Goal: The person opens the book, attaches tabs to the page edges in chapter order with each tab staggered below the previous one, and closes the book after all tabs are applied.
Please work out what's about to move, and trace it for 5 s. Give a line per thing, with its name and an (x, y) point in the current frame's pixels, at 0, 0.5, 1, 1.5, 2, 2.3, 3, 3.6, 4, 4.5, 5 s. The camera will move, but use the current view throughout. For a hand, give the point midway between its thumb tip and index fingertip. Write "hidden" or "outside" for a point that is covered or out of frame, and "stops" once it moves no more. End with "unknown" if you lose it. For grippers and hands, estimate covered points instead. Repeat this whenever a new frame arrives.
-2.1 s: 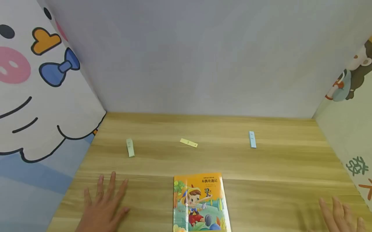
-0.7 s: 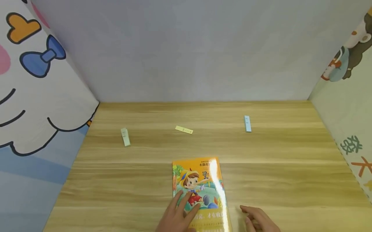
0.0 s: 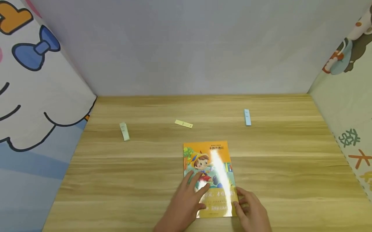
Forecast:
orange Pinocchio paperback book: (209, 178) (212, 175) (212, 174) (213, 172) (214, 170) (214, 169) (212, 170) (213, 171) (213, 171) (204, 171) (194, 171)
left hand: (205, 191) (207, 188) (208, 188) (214, 198) (215, 195) (215, 194) (213, 191) (199, 184) (190, 184) (168, 186) (149, 186)
right hand: (229, 191) (231, 190) (234, 187) (235, 188) (237, 186) (239, 183) (224, 184) (204, 190) (195, 190) (212, 186) (217, 189)

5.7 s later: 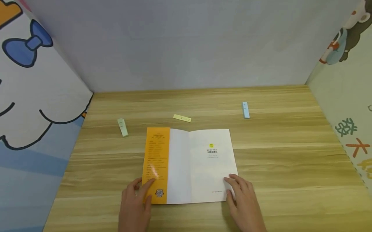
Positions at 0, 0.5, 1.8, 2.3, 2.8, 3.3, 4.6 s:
orange Pinocchio paperback book: (191, 166) (190, 166) (196, 164) (196, 164) stops
left hand: (153, 184) (165, 187) (174, 184) unknown
right hand: (222, 180) (228, 178) (230, 175) (222, 176) (214, 179) (206, 181) (205, 181)

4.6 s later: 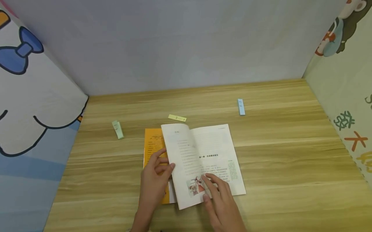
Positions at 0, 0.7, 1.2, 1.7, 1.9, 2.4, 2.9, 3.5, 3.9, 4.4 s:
left hand: (170, 154) (149, 155) (151, 153) (188, 152) (190, 151) (192, 153) (195, 155) stops
right hand: (200, 181) (190, 186) (186, 188) (185, 188) (185, 188) (195, 185) (216, 163) (228, 132) (233, 119) (237, 111)

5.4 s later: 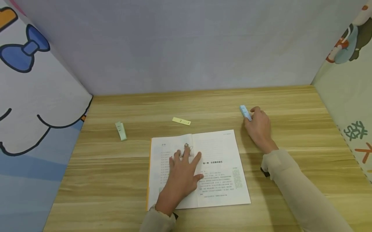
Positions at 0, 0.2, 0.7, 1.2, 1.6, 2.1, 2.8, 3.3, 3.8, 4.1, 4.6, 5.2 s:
blue sticky tab pad: (246, 113) (245, 115) (240, 127) (230, 149) (227, 156) (227, 157) (218, 158) (213, 161) (212, 161) (211, 162) (209, 164) (209, 166)
single blue sticky tab with handwriting: hidden hidden hidden hidden hidden hidden hidden hidden hidden hidden (221, 159) (232, 157)
right hand: (244, 115) (243, 117) (239, 130) (231, 148) (227, 155) (220, 155) (212, 156) (208, 159) (206, 160) (207, 159) (218, 156) (231, 151)

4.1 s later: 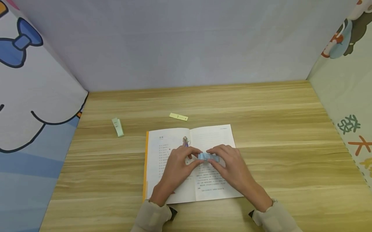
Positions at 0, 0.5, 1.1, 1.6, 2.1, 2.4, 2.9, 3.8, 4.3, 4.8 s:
blue sticky tab pad: (209, 157) (207, 159) (207, 161) (209, 166) stops
single blue sticky tab with handwriting: hidden (219, 154) (229, 152) (234, 139) (231, 129) stops
left hand: (200, 155) (198, 157) (196, 159) (197, 163) (202, 163) stops
right hand: (204, 154) (216, 151) (228, 146) (232, 137) (231, 128) stops

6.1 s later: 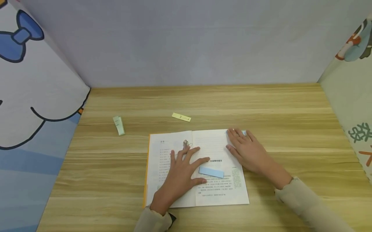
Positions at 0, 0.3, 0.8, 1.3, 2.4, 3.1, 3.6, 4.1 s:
blue sticky tab pad: (212, 172) (212, 172) (212, 172) (212, 172) (212, 173) (249, 152) (274, 149) (276, 151)
right hand: (223, 137) (222, 139) (223, 136) (223, 140) (210, 171) (245, 153) (268, 150) (270, 153)

